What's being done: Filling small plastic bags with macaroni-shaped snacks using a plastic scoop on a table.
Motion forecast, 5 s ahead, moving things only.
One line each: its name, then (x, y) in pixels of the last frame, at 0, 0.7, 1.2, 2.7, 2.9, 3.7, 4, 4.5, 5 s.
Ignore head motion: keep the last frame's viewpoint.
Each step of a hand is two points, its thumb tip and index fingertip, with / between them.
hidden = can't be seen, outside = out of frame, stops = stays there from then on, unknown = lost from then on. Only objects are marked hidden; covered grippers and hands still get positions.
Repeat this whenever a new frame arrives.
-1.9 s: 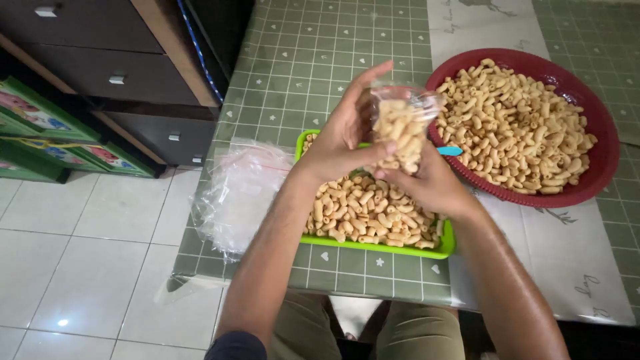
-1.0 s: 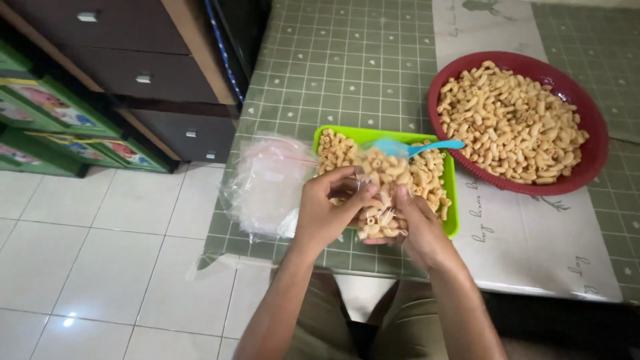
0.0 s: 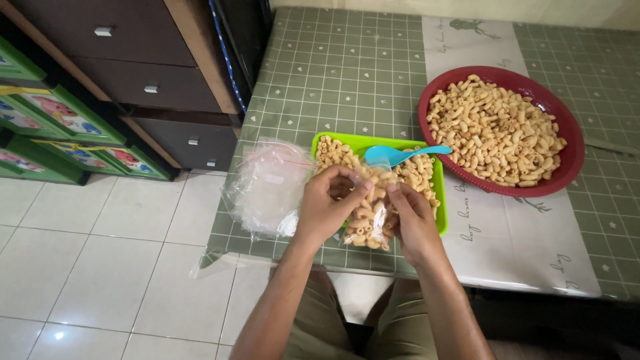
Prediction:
small clear zip bag of macaroni snacks: (371, 205) (375, 206) (373, 208) (368, 209) (371, 209) (373, 210) (375, 211) (397, 164) (399, 123)
left hand: (366, 188)/(359, 181) (378, 196)/(356, 175) (368, 187)/(348, 171) (356, 186)/(336, 180) (361, 187)/(342, 179) (366, 190)/(349, 179) (369, 184)/(349, 176) (384, 133)/(381, 125) (386, 108)/(386, 101)
right hand: (391, 182)/(383, 202) (386, 181)/(381, 190) (392, 194)/(387, 201) (384, 202)/(378, 198) (383, 194)/(376, 197) (395, 189)/(388, 195) (392, 194)/(386, 190) (422, 147)/(411, 131) (410, 100)/(418, 92)

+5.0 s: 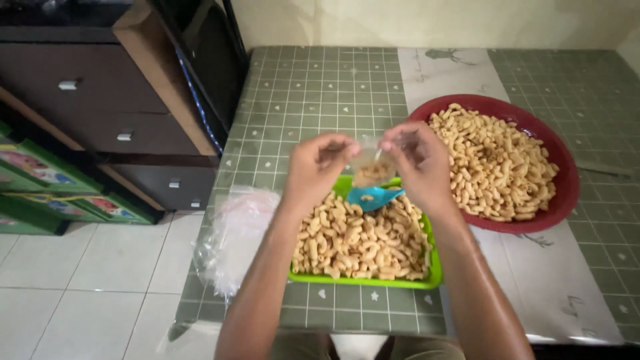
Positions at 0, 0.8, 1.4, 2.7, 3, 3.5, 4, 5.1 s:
small clear zip bag of macaroni snacks: (372, 167) (363, 180) (355, 165) (346, 175) (354, 179) (358, 180) (360, 178) (364, 177)
left hand: (356, 153)/(355, 145) (363, 156)/(368, 153) (339, 142)/(340, 140) (364, 160)/(353, 145) (358, 157)/(347, 142) (363, 160)/(353, 143) (354, 157)/(348, 142) (357, 159)/(350, 150)
right hand: (381, 141)/(389, 132) (372, 156)/(373, 154) (391, 142)/(393, 140) (368, 155)/(369, 156) (374, 151)/(377, 150) (371, 154)/(374, 152) (371, 153)/(376, 148) (370, 159)/(375, 149)

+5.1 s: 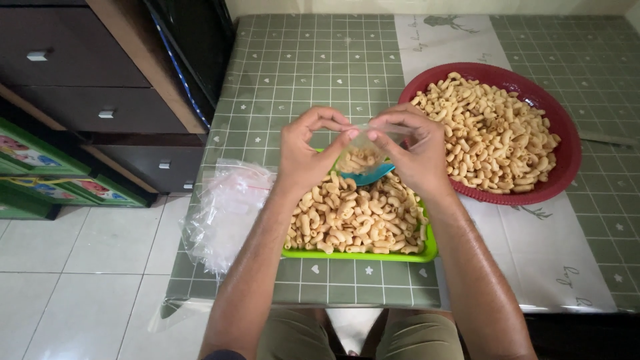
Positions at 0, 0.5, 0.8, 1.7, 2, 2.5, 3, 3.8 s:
small clear zip bag of macaroni snacks: (360, 154) (364, 155) (356, 147) (353, 105) (340, 120) stops
left hand: (352, 133)/(345, 123) (353, 131)/(353, 129) (343, 123)/(343, 121) (337, 117)/(338, 111) (327, 119)/(328, 109) (328, 115)/(324, 109) (272, 187)/(245, 168) (308, 165)/(311, 130)
right hand: (366, 134)/(372, 123) (372, 128)/(378, 124) (388, 119)/(388, 114) (390, 112)/(385, 106) (390, 116)/(384, 112) (382, 125)/(376, 119) (364, 141)/(361, 134) (351, 156)/(344, 145)

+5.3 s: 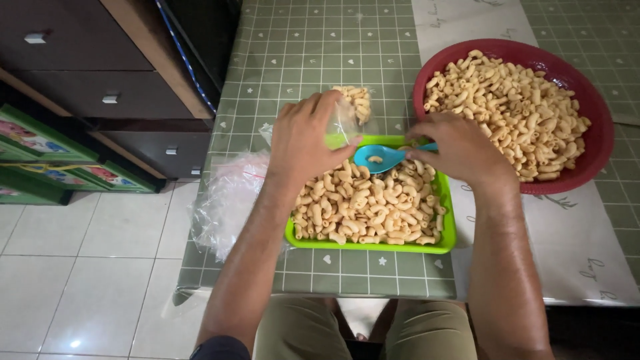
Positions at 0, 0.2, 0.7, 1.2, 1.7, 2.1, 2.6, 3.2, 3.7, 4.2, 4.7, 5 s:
small clear zip bag: (341, 126) (341, 125) (343, 127) (343, 126) (341, 128) (335, 121) (333, 119) (333, 118) (334, 121) (342, 124) (332, 119) (325, 115)
blue plastic scoop: (383, 158) (382, 156) (372, 158) (379, 152) (380, 102) (376, 84) (369, 140) (362, 153) (375, 123) (366, 97) (378, 105) (361, 147)
left hand: (353, 144)/(339, 100) (355, 142)/(339, 99) (356, 147)/(342, 101) (354, 147)/(340, 100) (361, 137)/(342, 110) (360, 132)/(334, 102) (358, 133)/(325, 101) (359, 131)/(327, 103) (357, 135)/(329, 102) (361, 145)/(333, 111) (357, 133)/(330, 101) (355, 121)/(323, 93)
right hand: (404, 157)/(413, 141) (412, 153)/(409, 142) (393, 153)/(395, 149) (405, 146)/(401, 141) (421, 110)/(418, 95) (413, 94)/(417, 90) (394, 133)/(393, 136) (383, 151)/(380, 151) (409, 128)/(402, 119) (409, 110)/(404, 102) (417, 111)/(413, 107) (389, 144)/(389, 144)

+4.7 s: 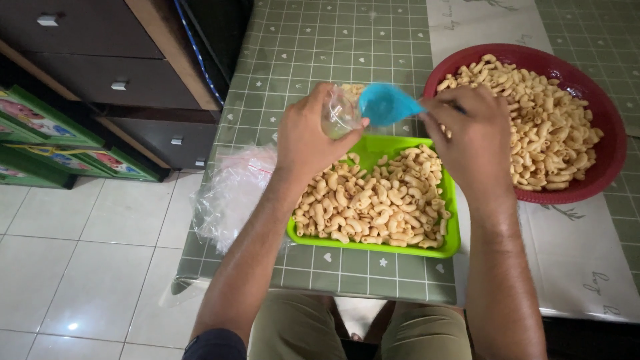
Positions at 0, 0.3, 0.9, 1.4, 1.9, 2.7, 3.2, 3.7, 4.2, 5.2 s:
small clear zip bag: (340, 116) (333, 112) (334, 114) (344, 121) (342, 120) (306, 108) (320, 106) (339, 114) (325, 106) (321, 108)
blue plastic scoop: (387, 104) (367, 146) (379, 128) (378, 88) (378, 85) (357, 149) (374, 137) (368, 72) (361, 142) (353, 159)
left hand: (364, 132)/(339, 97) (363, 119)/(332, 89) (365, 124)/(336, 90) (371, 138)/(343, 93) (374, 133)/(348, 96) (340, 111)/(317, 75) (356, 116)/(326, 80) (370, 133)/(350, 95) (360, 118)/(336, 87) (355, 111)/(332, 87)
right hand: (427, 113)/(423, 108) (396, 144)/(396, 144) (411, 130)/(407, 123) (420, 102)/(420, 94) (424, 97)/(423, 90) (382, 153)/(378, 140) (412, 139)/(405, 129) (420, 78)/(416, 69) (385, 144)/(384, 131) (380, 156)/(372, 146)

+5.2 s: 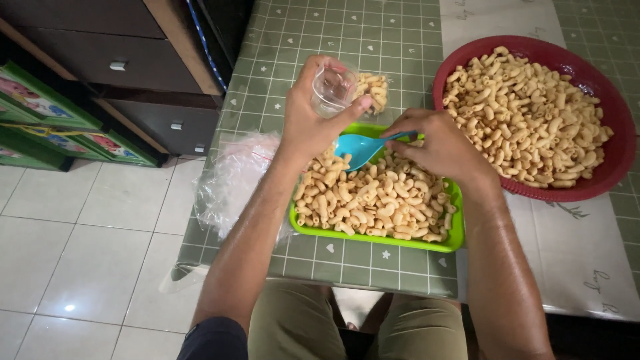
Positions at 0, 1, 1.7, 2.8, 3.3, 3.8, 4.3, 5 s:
small clear zip bag: (333, 95) (344, 100) (325, 95) (288, 82) (296, 85) (302, 84) (343, 103) (351, 106)
blue plastic scoop: (361, 150) (408, 59) (396, 59) (348, 120) (378, 146) (395, 178) (400, 132) (392, 148)
left hand: (368, 99)/(346, 73) (379, 113)/(355, 81) (364, 97)/(347, 70) (317, 70)/(298, 44) (329, 77)/(311, 50) (335, 79)/(317, 52) (376, 117)/(364, 85) (382, 123)/(369, 91)
right hand: (389, 148)/(381, 137) (453, 80)/(460, 70) (438, 88)/(439, 66) (382, 136)/(375, 114) (424, 153)/(408, 133) (440, 180)/(423, 166) (437, 134)/(432, 122) (425, 146)/(425, 136)

